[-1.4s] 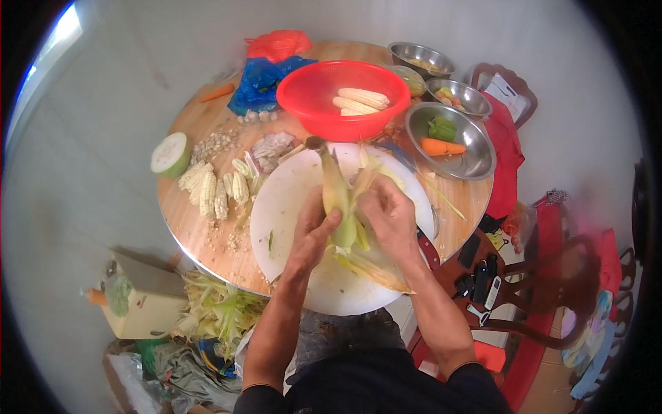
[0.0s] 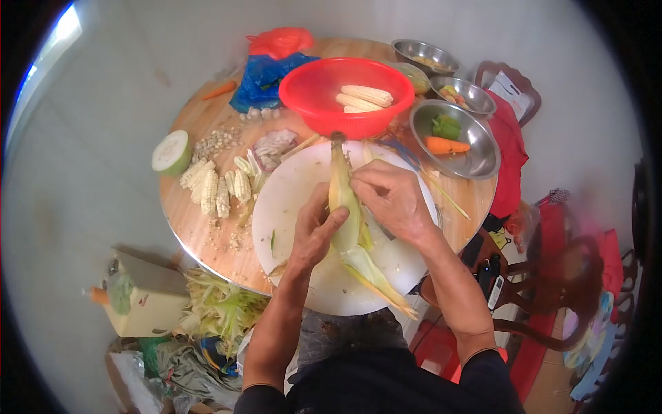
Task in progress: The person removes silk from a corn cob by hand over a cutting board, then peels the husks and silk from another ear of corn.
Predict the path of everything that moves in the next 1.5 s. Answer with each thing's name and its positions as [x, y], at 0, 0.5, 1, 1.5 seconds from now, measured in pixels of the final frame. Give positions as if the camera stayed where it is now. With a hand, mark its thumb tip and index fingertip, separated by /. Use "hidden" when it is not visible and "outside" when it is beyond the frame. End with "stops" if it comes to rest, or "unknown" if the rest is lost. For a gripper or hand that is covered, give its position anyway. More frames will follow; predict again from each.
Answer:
ear of corn in pale green husk: [343, 199] [351, 202] [328, 203] [316, 207]
left hand: [349, 210]/[346, 184] [346, 210]/[340, 179] [331, 200]/[320, 183] [297, 180]/[302, 172]
right hand: [356, 186]/[354, 181] [367, 184]/[360, 187] [378, 193]/[367, 195] [387, 208]/[371, 211]

